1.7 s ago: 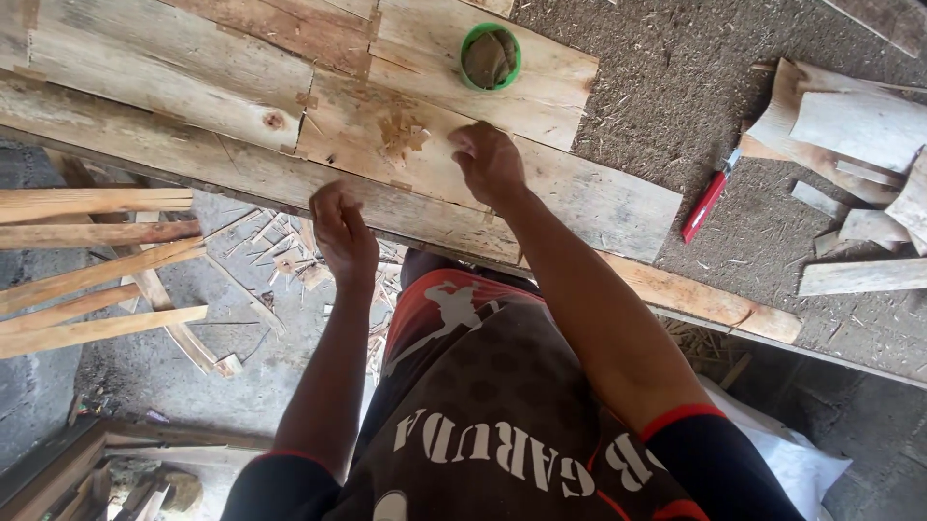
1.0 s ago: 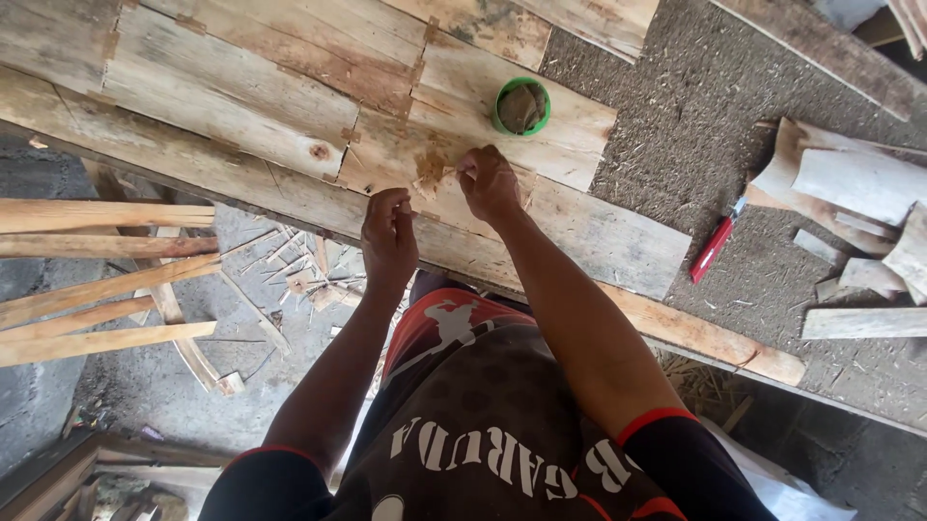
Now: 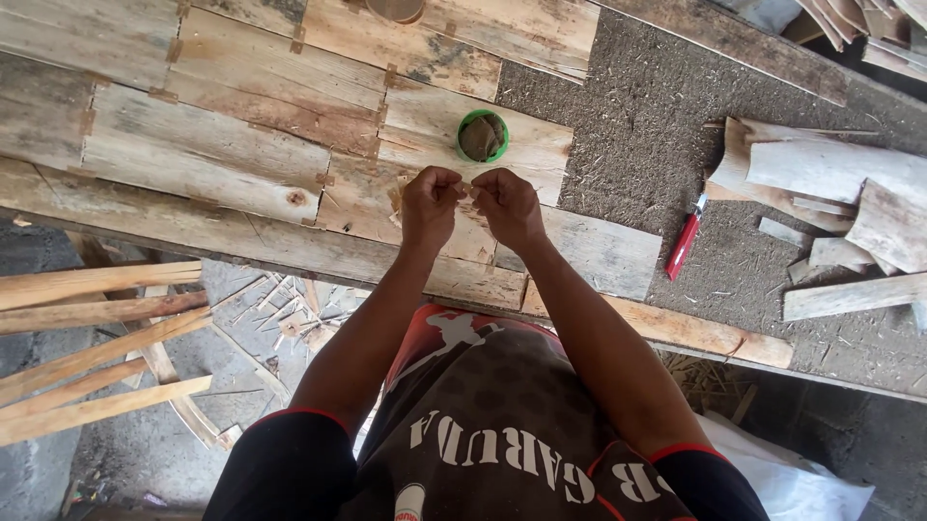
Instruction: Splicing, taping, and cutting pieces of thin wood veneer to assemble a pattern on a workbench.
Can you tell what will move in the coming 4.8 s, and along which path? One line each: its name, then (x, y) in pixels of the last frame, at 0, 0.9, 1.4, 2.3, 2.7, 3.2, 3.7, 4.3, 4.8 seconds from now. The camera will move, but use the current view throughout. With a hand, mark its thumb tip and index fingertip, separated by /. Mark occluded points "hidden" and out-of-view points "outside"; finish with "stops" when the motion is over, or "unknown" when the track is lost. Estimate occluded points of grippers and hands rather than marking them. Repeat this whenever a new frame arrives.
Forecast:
small piece of brown tape: (468, 191) (479, 128) (483, 131) (479, 134) (477, 127) hidden hidden (488, 200) (509, 216)
left hand: (459, 184)/(459, 180) (481, 128)/(450, 121) (477, 122)/(456, 122) (470, 125)/(457, 105) (459, 119)/(451, 95) (463, 117)/(456, 90) (430, 115)/(421, 99) (478, 205)/(476, 201) (502, 220)/(497, 213)
right hand: (474, 189)/(476, 184) (491, 133)/(504, 123) (492, 141)/(507, 133) (497, 136)/(510, 123) (498, 145)/(505, 119) (477, 185)/(481, 117) (487, 176)/(489, 113) (494, 206)/(495, 204) (519, 209)/(518, 211)

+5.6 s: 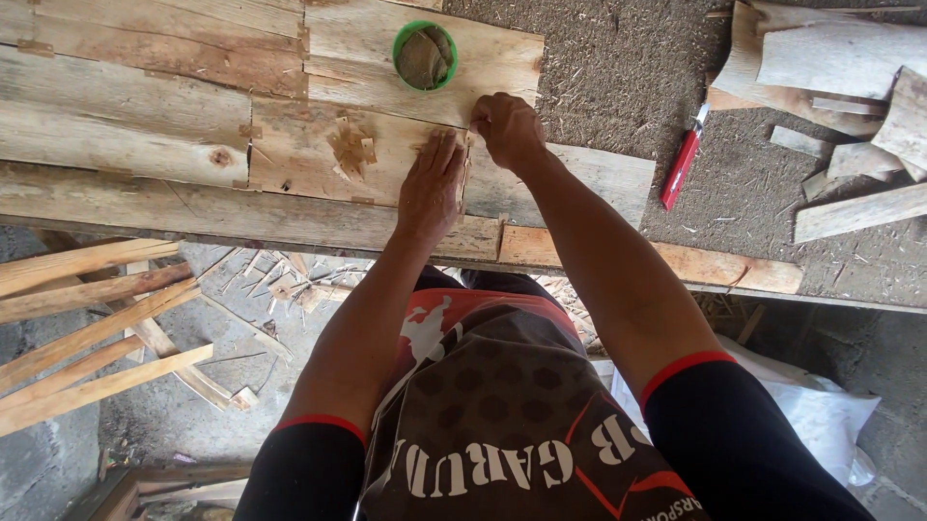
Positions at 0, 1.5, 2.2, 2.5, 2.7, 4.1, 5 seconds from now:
right hand: (474, 124)/(478, 123) (466, 120)/(493, 113) (466, 131)/(492, 114) (467, 145)/(489, 113) (469, 137)/(491, 113) (469, 141)/(492, 114) (465, 127)/(492, 121)

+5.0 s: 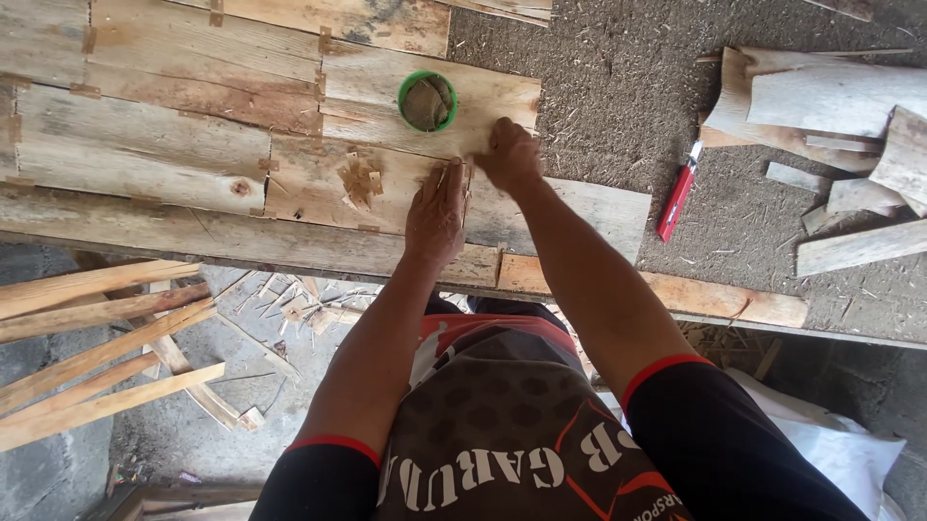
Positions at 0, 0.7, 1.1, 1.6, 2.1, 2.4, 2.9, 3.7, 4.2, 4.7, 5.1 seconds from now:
roll of brown tape: hidden outside outside outside outside outside (328, 9) (342, 81) stops
short pale rectangular veneer strip: (866, 247) (866, 247) (866, 247) (866, 247) (866, 247) (866, 247) (866, 247) (866, 247) (866, 247) (872, 256) (905, 318)
left hand: (463, 202)/(455, 160) (445, 202)/(447, 161) (322, 76)/(330, 91) outside outside outside (382, 73)/outside (319, 117)/(264, 54) (523, 282)/(477, 231) (664, 274)/(640, 244) (665, 258)/(661, 237)
right hand: (468, 158)/(493, 152) (534, 274)/(554, 234) (564, 308)/(598, 284) (569, 298)/(605, 281) (560, 288)/(596, 269) (560, 287)/(595, 265) (561, 284)/(596, 264) (612, 283)/(654, 267) (801, 264)/(861, 279) (812, 277)/(810, 287) (851, 321)/(840, 325)

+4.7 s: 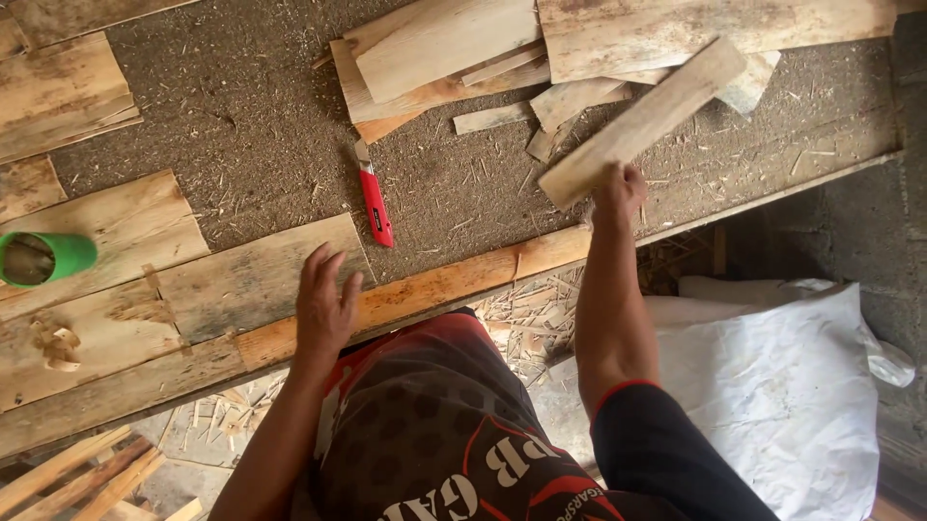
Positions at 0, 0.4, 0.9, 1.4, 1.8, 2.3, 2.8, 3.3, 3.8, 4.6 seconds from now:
red utility knife: (372, 200) (370, 198) (387, 206) (431, 199) (524, 171) (551, 96) (604, 172) (598, 198) (596, 166) (610, 100)
short pale rectangular veneer strip: (643, 122) (709, 167) (690, 188) stops
long pale veneer sheet with knots: (456, 39) (456, 39) (456, 39) (456, 39) (456, 39) (501, 23) (533, 14) outside (376, 4) (269, 66)
wide mottled veneer sheet: (710, 29) (710, 29) (710, 29) (710, 29) (710, 29) (684, 47) (708, 88) (695, 102) (706, 83) (711, 72)
left hand: (357, 275)/(339, 252) (399, 243)/(387, 226) (416, 234)/(403, 216) (420, 213)/(432, 204) (361, 141)/(365, 142) (339, 106)/(341, 103) (350, 68)/(351, 70) outside outside (77, 114)/(74, 100)
right hand: (614, 167)/(620, 177) (684, 188)/(680, 195) (471, 208)/(466, 194) (449, 207)/(439, 206) (517, 180)/(521, 181) (526, 112)/(532, 93) (568, 167)/(571, 163) (569, 207)/(573, 197) (567, 176)/(576, 167) (582, 112)/(592, 97)

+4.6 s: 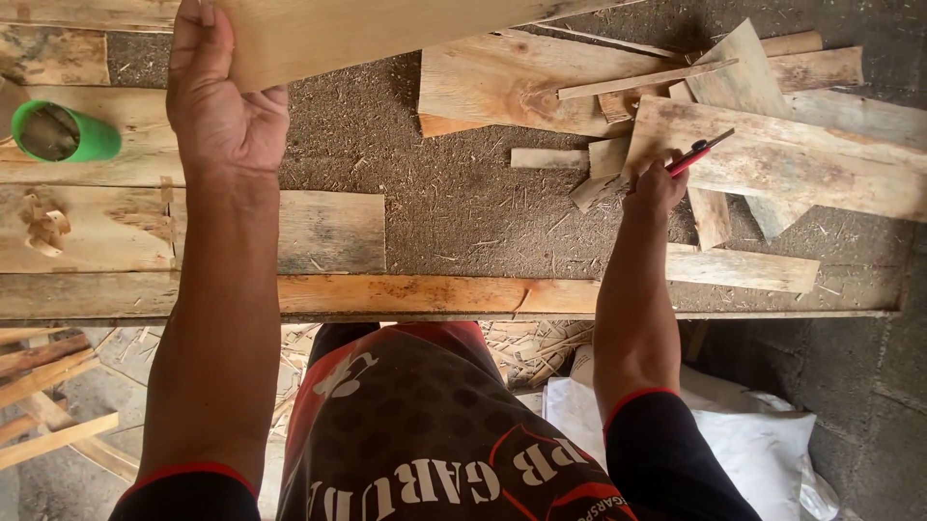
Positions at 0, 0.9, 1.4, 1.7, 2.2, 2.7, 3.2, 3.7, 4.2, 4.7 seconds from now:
red utility knife: (691, 156) (600, 138) (605, 223) (568, 279) (477, 267) (487, 233) (504, 226) (547, 180) (444, 148) (454, 129)
long pale veneer sheet with knots: (420, 26) (527, 18) (425, 129) (431, 186) (386, 180) (359, 178) (423, 161) (410, 183) (378, 252) (418, 255)
wide mottled veneer sheet: (789, 159) (745, 131) stops
tan veneer sheet with reddish knot: (521, 82) (521, 82) (521, 82) (521, 82) (521, 82) (521, 82) (521, 82) (521, 82) (536, 87) (551, 80)
small narrow veneer scrap: (549, 159) (560, 117) hidden hidden hidden hidden hidden hidden (426, 151) (426, 151)
left hand: (207, 12)/outside (205, 55)/(196, 24) (242, 140)/(233, 112) (262, 162)/(266, 148) (256, 141)/(257, 125) (257, 149)/(254, 145) (268, 149)/(262, 146) (265, 180)/(259, 177) (281, 279)/(280, 277) (289, 298)/(286, 290)
right hand: (659, 160)/(674, 148) (582, 131)/(591, 119) (585, 204)/(590, 211) (548, 271)/(551, 259) (452, 267)/(454, 257) (464, 229)/(468, 219) (495, 210)/(511, 204) (535, 167)/(533, 181) (447, 146)/(426, 120) (451, 140)/(441, 120)

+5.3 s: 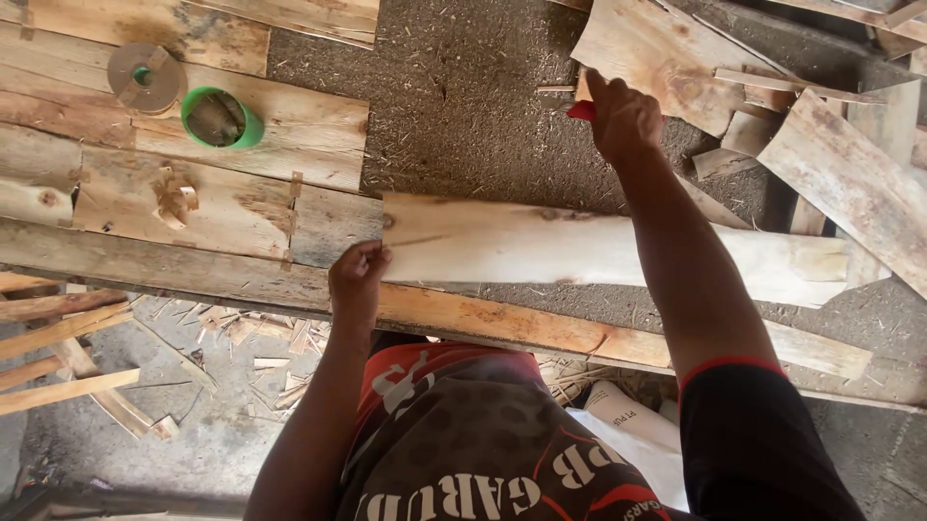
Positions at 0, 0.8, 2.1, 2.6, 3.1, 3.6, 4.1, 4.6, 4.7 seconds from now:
red utility knife: (582, 110) (623, 277) (625, 267) (624, 261) (626, 258) (627, 257) (543, 214) (535, 205) (535, 206)
long pale veneer sheet with knots: (616, 249) (615, 210) (619, 194) (617, 190) (612, 189) (614, 189) (612, 192) (602, 192) (603, 192)
left hand: (387, 253)/(385, 245) (399, 163)/(393, 161) (396, 163)/(392, 162) (399, 164)/(385, 163) stops
right hand: (587, 113)/(591, 81) (632, 262)/(630, 263) (642, 246)/(631, 241) (644, 239)/(632, 237) (645, 232)/(633, 235) (640, 237)/(627, 240) (548, 219)/(546, 209) (541, 216)/(534, 209) (539, 216)/(533, 208)

